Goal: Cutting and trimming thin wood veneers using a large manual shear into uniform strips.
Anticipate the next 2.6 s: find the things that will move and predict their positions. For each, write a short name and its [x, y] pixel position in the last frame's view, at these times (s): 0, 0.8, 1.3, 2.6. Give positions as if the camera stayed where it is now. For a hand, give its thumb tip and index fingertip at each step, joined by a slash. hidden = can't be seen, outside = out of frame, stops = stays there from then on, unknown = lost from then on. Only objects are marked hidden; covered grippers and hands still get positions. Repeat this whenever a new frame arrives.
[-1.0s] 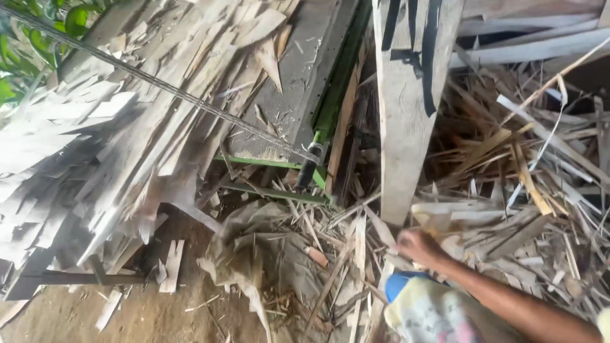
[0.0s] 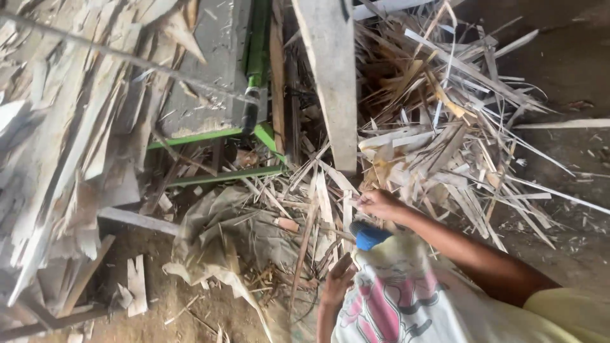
long pale wood veneer sheet: [59, 119] [59, 119] [59, 119] outside
left hand: [352, 270]/[348, 256] [374, 304]/[378, 298] [250, 238]/[249, 233] [60, 228]/[58, 236]
right hand: [359, 209]/[359, 206] [344, 227]/[354, 225] [276, 205]/[275, 200] [192, 187]/[202, 185]

